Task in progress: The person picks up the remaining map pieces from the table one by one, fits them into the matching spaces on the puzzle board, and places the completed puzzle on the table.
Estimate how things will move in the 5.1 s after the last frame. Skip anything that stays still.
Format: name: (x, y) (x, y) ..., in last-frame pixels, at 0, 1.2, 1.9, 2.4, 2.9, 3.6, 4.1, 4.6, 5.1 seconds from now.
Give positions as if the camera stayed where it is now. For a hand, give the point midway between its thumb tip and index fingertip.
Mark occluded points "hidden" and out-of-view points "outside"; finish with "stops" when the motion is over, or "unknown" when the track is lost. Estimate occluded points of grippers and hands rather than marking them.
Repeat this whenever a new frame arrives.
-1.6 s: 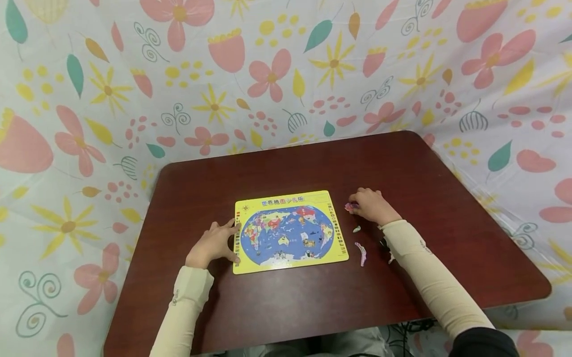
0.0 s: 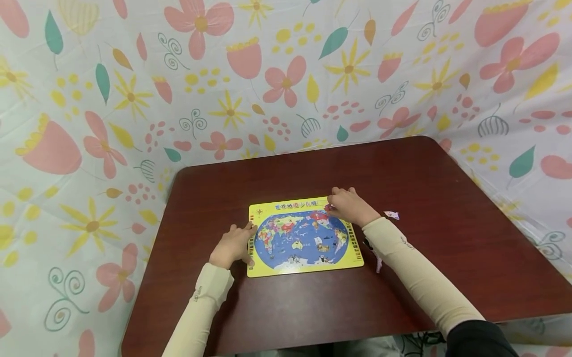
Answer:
red map puzzle piece: (328, 207) (316, 214) hidden hidden hidden hidden hidden hidden hidden
right hand: (338, 212) (325, 218) (328, 213) (355, 209) (382, 211) (402, 215) stops

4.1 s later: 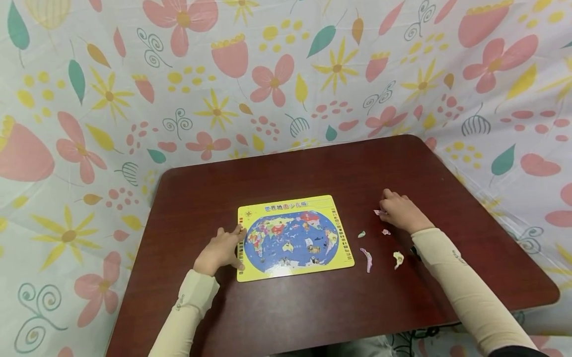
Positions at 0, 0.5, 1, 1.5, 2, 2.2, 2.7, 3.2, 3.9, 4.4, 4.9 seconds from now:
lavender triangular map puzzle piece: (378, 212) (377, 216) (373, 213) (361, 213) (327, 213) (318, 214) (309, 220) hidden hidden hidden hidden
right hand: (391, 215) (389, 218) (387, 214) (374, 213) (339, 213) (331, 215) (319, 220) (323, 225) (337, 218) (365, 228) (372, 236)

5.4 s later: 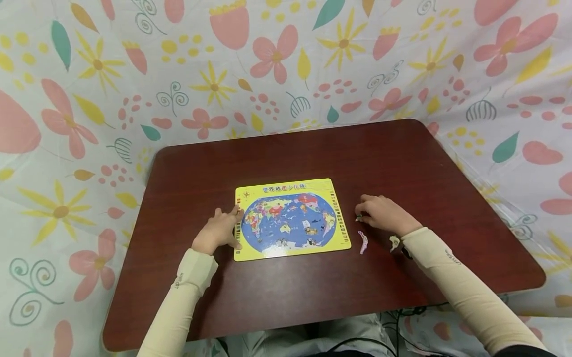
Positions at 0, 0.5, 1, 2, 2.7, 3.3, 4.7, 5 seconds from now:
small green map puzzle piece: (358, 218) (355, 214) (348, 208) hidden hidden hidden hidden hidden
right hand: (368, 219) (368, 215) (360, 208) (330, 207) (323, 207) (341, 214) (370, 243) (375, 245)

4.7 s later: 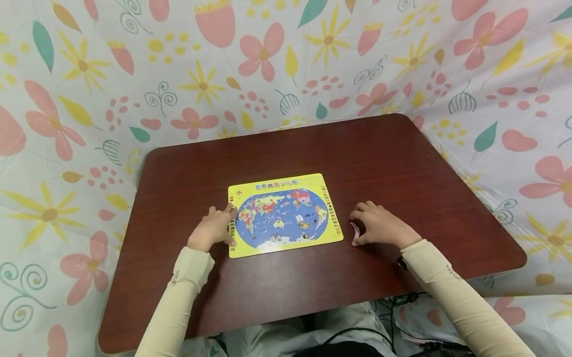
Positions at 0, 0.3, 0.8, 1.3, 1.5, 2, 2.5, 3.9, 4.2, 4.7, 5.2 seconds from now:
long thin pink map puzzle piece: (356, 232) (357, 232) (351, 226) (340, 220) (335, 219) (325, 219) (317, 220) (318, 220) hidden hidden hidden
right hand: (362, 234) (366, 235) (362, 230) (350, 225) (345, 223) (333, 219) (326, 221) (329, 217) (342, 214) (365, 212) (380, 206)

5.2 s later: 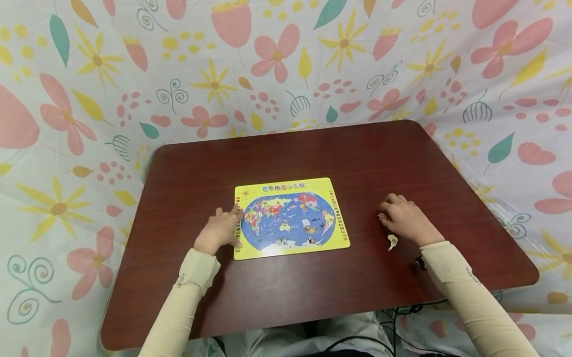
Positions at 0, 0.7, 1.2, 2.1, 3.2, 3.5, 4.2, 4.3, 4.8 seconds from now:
small pink map puzzle piece: hidden (383, 212) (383, 213) (361, 209) hidden hidden hidden hidden hidden
right hand: (389, 214) (390, 216) (393, 217) (372, 209) (333, 212) (332, 213) (348, 213) (356, 215) (379, 219)

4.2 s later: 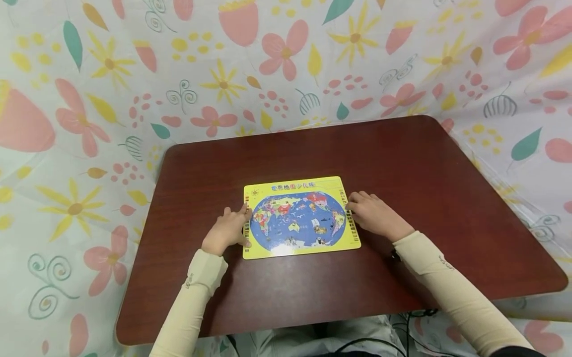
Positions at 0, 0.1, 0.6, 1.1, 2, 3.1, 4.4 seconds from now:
pale yellow map puzzle piece: (406, 243) (406, 243) (406, 243) (406, 243) (408, 241) (379, 227) (340, 222)
right hand: (359, 213) (367, 215) (392, 220) (411, 231) (412, 246) (387, 233) (347, 227)

